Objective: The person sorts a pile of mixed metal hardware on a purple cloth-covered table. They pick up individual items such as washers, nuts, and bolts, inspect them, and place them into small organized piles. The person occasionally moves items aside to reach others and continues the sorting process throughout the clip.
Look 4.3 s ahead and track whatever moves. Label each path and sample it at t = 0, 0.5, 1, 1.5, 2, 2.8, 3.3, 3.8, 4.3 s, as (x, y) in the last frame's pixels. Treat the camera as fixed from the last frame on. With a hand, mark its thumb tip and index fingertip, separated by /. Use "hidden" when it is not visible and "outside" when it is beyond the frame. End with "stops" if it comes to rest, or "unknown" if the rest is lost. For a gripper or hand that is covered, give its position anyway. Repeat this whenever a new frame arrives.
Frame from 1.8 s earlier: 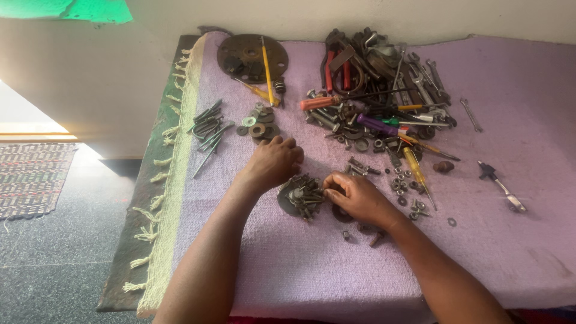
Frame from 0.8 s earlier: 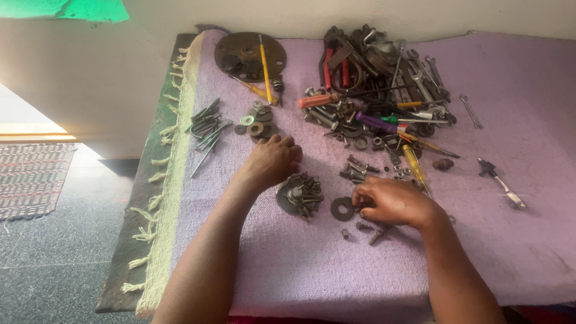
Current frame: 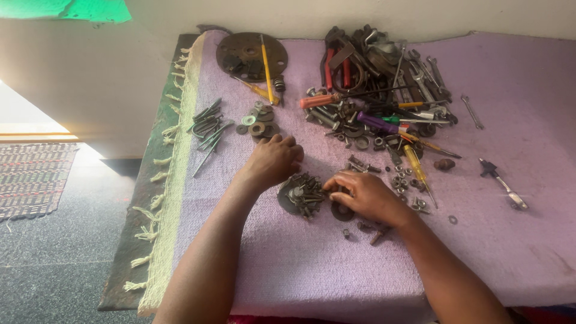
left hand: (299, 167)/(299, 159) (299, 168)/(299, 159) (300, 167)/(299, 158) (331, 169)/(335, 156) (398, 232)/(397, 222) (390, 279)/(397, 267) (320, 182)/(327, 177) (287, 175)/(293, 167) (288, 171)/(295, 161)
right hand: (329, 198)/(326, 187) (335, 194)/(328, 186) (362, 192)/(360, 178) (408, 211)/(396, 200) (404, 207)/(402, 204) (417, 216)/(409, 211) (391, 218)/(385, 218) (376, 236)/(365, 229) (375, 236)/(365, 230)

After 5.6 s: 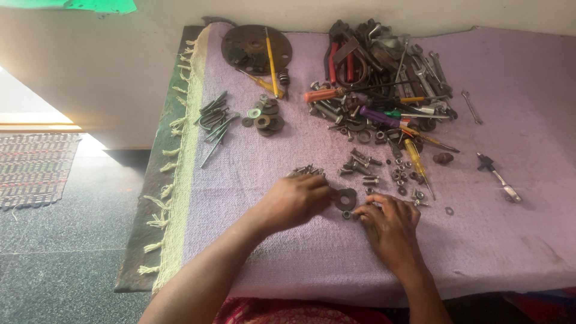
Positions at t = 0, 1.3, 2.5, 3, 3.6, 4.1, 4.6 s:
long dark bolt: (378, 228) (378, 228) (378, 228) (373, 231) (336, 202) (291, 183) hidden
left hand: (334, 204)/(338, 193) (291, 172)/(292, 171) (292, 173)/(289, 169) (304, 167)/(303, 164) (332, 204)/(336, 194) (290, 178)/(287, 180) (293, 180)/(292, 180)
right hand: (361, 217)/(359, 214) (366, 230)/(369, 223) (384, 211)/(378, 201) (378, 236)/(370, 221) (338, 208)/(342, 197) (338, 215)/(345, 198) (335, 217)/(338, 204)

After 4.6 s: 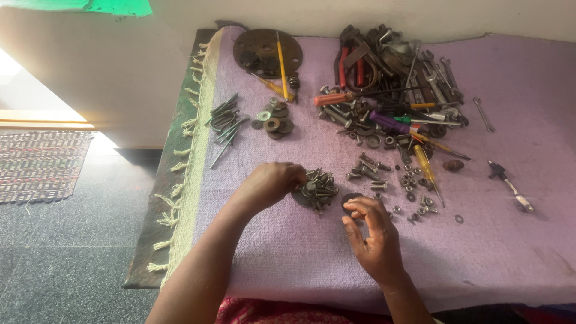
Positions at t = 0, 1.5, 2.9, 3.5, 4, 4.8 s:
right hand: (343, 220)/(347, 207) (426, 185)/(412, 166) (344, 162)/(336, 152) (324, 174)/(316, 165) (373, 148)/(362, 141) (367, 154)/(369, 152)

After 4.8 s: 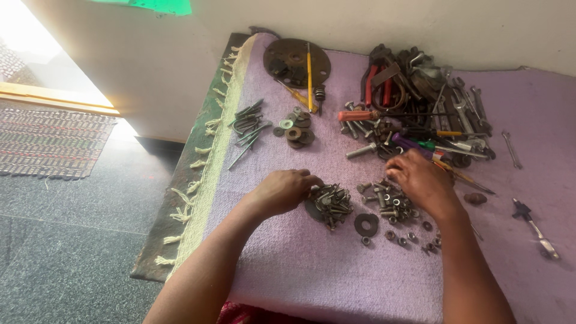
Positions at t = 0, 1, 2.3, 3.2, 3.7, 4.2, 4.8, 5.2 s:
small dark screw: hidden hidden hidden (342, 149) (338, 146) (336, 169) hidden hidden
left hand: (312, 192)/(322, 183) (311, 193)/(321, 183) (312, 218)/(325, 170) (313, 199)/(315, 175) (313, 199)/(316, 176) (309, 197)/(313, 174) (304, 208)/(310, 175) (308, 209)/(311, 175)
right hand: (388, 172)/(389, 169) (319, 216)/(320, 206) (402, 156)/(399, 152) (382, 156)/(376, 135) (350, 162)/(342, 147) (338, 174)/(333, 165) (309, 208)/(305, 198) (374, 167)/(372, 159)

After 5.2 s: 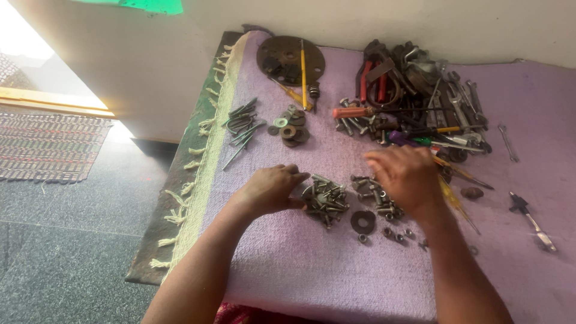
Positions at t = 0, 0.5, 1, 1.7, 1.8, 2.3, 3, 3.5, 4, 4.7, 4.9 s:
silver hex bolt: hidden hidden hidden hidden hidden hidden hidden hidden (429, 156) (324, 193) hidden
left hand: (305, 208)/(308, 174) (305, 206)/(310, 176) (305, 203)/(309, 174) (304, 190)/(310, 176) stops
right hand: (370, 166)/(368, 158) (373, 178)/(366, 171) (363, 192)/(359, 183) (316, 188)/(319, 175) (317, 188)/(320, 175) (376, 163)/(374, 156) (391, 175)/(398, 172) (458, 161)/(465, 155) (430, 164)/(436, 163) (329, 198)/(331, 187) (338, 188)/(341, 183)

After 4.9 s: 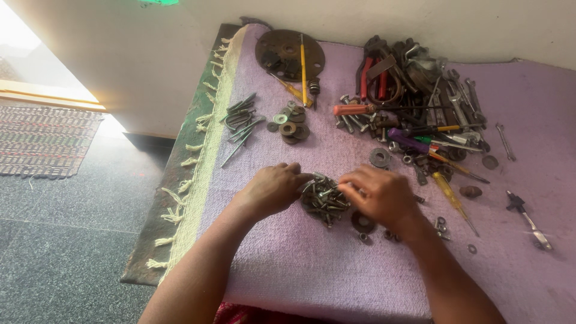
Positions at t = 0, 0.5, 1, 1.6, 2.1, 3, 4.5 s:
short silver bolt: hidden hidden hidden hidden (384, 188) (346, 216) hidden
right hand: (341, 187)/(343, 183) (405, 191)/(402, 188) (429, 180)/(429, 177) (404, 192)/(397, 182) (389, 194)/(390, 183) (353, 218)/(348, 212) (381, 207)/(393, 209)

